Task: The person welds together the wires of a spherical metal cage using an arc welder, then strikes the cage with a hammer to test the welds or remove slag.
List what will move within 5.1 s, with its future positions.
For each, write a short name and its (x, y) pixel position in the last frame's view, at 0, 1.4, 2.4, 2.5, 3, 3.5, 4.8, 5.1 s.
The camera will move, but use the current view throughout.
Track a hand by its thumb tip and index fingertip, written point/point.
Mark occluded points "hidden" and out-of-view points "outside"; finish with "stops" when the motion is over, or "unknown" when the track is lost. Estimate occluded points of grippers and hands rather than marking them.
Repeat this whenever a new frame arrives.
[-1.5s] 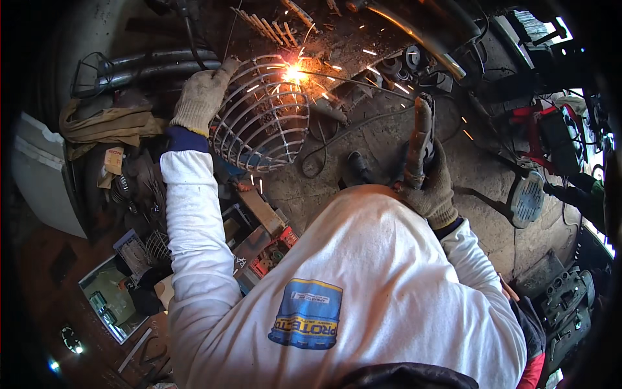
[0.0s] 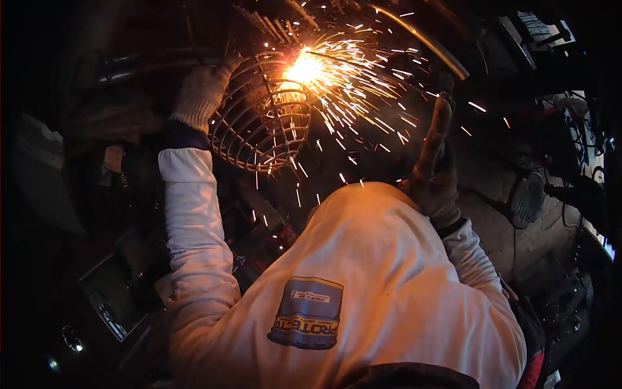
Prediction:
welding electrode holder with rod: (434, 136) (426, 141) (424, 141) (421, 140) (417, 140) (427, 139) (428, 142) (423, 139)
left hand: (241, 70)/(223, 74) (239, 58)/(226, 70) (239, 63)/(240, 71) (236, 65)/(237, 74) (242, 62)/(243, 75) (241, 59)/(243, 73) (233, 71)/(236, 65) (227, 78)/(236, 59)

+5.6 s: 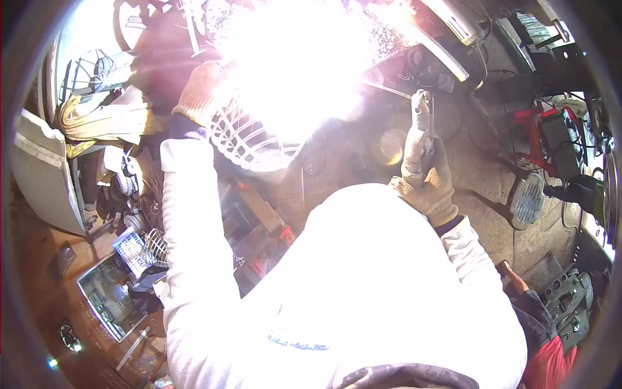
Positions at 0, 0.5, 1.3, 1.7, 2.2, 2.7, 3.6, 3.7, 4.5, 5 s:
left hand: (234, 80)/(232, 67) (243, 60)/(228, 78) (239, 63)/(229, 81) (236, 65)/(226, 77) (242, 63)/(230, 76) (238, 69)/(226, 67) (224, 74)/(229, 63) (227, 71)/(231, 62) (239, 73)/(234, 64) (226, 73)/(233, 63)
right hand: (395, 178)/(425, 129) (396, 180)/(425, 133) (414, 165)/(412, 140) (392, 180)/(428, 129) stops

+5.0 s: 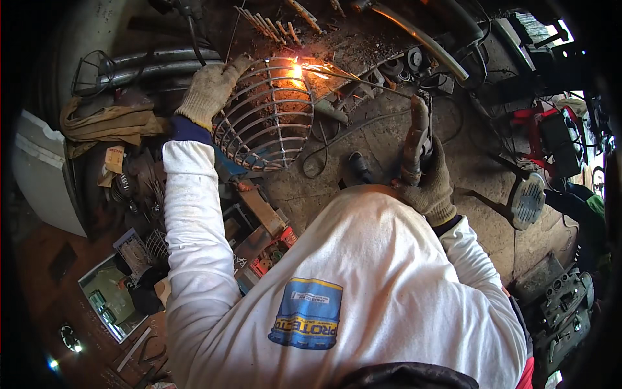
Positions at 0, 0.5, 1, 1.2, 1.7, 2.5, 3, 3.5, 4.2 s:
left hand: (228, 74)/(234, 64) (239, 69)/(237, 69) (243, 68)/(231, 72) (234, 73)/(233, 69) (247, 72)/(239, 66) (238, 70)/(237, 67) (245, 62)/(231, 78) (241, 62)/(237, 76) (242, 69)/(236, 72)
right hand: (393, 183)/(424, 132) (399, 179)/(425, 135) (395, 180)/(424, 128) (395, 183)/(425, 131) (395, 180)/(425, 133) (396, 186)/(424, 132) (395, 183)/(424, 132) (404, 168)/(421, 122) (393, 181)/(423, 130)

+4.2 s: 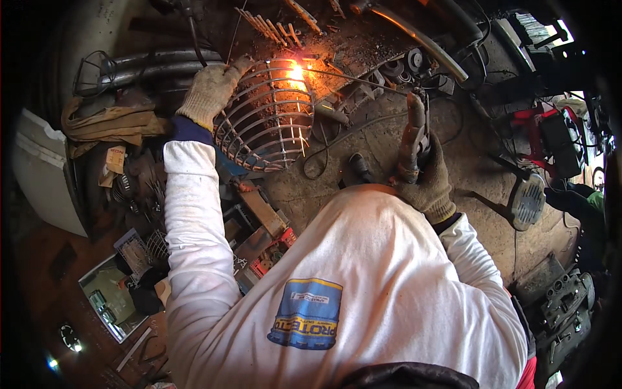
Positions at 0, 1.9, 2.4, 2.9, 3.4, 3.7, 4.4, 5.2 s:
domed metal wire cage: (265, 116) (266, 114) (267, 114) (268, 115) (268, 113) (269, 113) (259, 127) (268, 114)
left hand: (243, 70)/(237, 72) (248, 64)/(240, 73) (250, 58)/(232, 79) (241, 69)/(236, 67) (250, 67)/(239, 73) (247, 64)/(238, 70) (245, 73)/(238, 73) (254, 61)/(234, 76)
right hand: (392, 179)/(421, 129) (403, 161)/(415, 122) (396, 178)/(426, 128) (395, 180)/(428, 128) (403, 161)/(419, 122) (397, 172)/(422, 127) stops

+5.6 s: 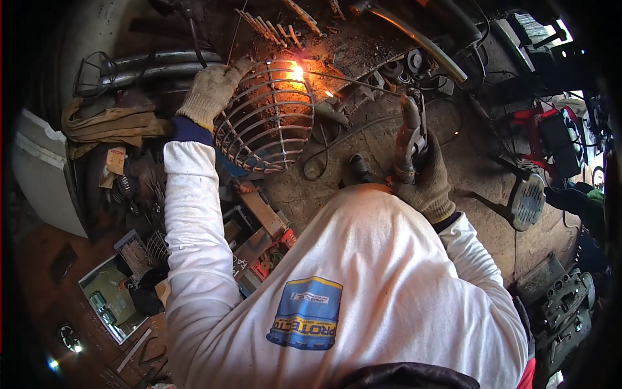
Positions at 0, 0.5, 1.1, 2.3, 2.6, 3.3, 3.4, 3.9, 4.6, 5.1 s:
domed metal wire cage: (265, 117) (266, 115) (269, 114) (267, 115) (268, 115) (267, 103) (268, 101) (263, 104) (275, 132) (277, 132)
welding electrode holder with rod: (409, 138) (415, 135) (411, 138) (413, 138) (415, 138) (443, 136) (446, 137) (458, 134) (471, 125) (475, 123)
left hand: (242, 72)/(238, 69) (240, 73)/(245, 66) (255, 64)/(239, 73) (241, 67)/(236, 71) (236, 77)/(241, 68) (222, 74)/(231, 78) (220, 74)/(228, 80) (204, 93)/(209, 100) (193, 126)/(209, 137) (197, 137)/(209, 142)
right hand: (393, 178)/(420, 126) (401, 168)/(414, 138) (395, 177)/(421, 129) (396, 175)/(420, 128) (396, 178)/(423, 128) (410, 174)/(450, 132) (413, 174)/(453, 133) (424, 171)/(462, 132) (443, 161)/(470, 123) (446, 161)/(473, 122)

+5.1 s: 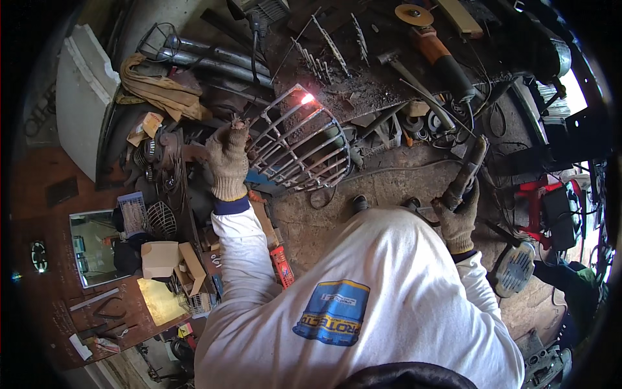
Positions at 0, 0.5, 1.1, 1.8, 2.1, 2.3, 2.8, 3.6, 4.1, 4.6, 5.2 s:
domed metal wire cage: (297, 140) (290, 135) (241, 105) (256, 112) (256, 112) (256, 110) (242, 90) (269, 100) (262, 105) (259, 111) (263, 113)
welding electrode holder with rod: (466, 173) (463, 176) (455, 178) (446, 179) (442, 176) (441, 175) (448, 174) (445, 172) (437, 177) (431, 184) (425, 186)
left hand: (238, 122)/(244, 132) (269, 125)/(245, 136) (274, 127)/(242, 135) (273, 139)/(265, 138) (273, 140)/(267, 138) (275, 140)/(269, 137) (205, 87)/(205, 95) (223, 120)/(224, 110) (212, 121)/(222, 109) (201, 115)/(219, 107) (219, 123)/(220, 115)
right hand: (433, 202)/(465, 173) (432, 205)/(464, 175) (422, 207)/(457, 177) (411, 207)/(448, 180) (408, 205)/(444, 178) (407, 203)/(442, 176) (414, 200)/(450, 176) (410, 196)/(448, 175) (400, 199)/(441, 179) (393, 205)/(432, 187) (387, 206)/(427, 189)

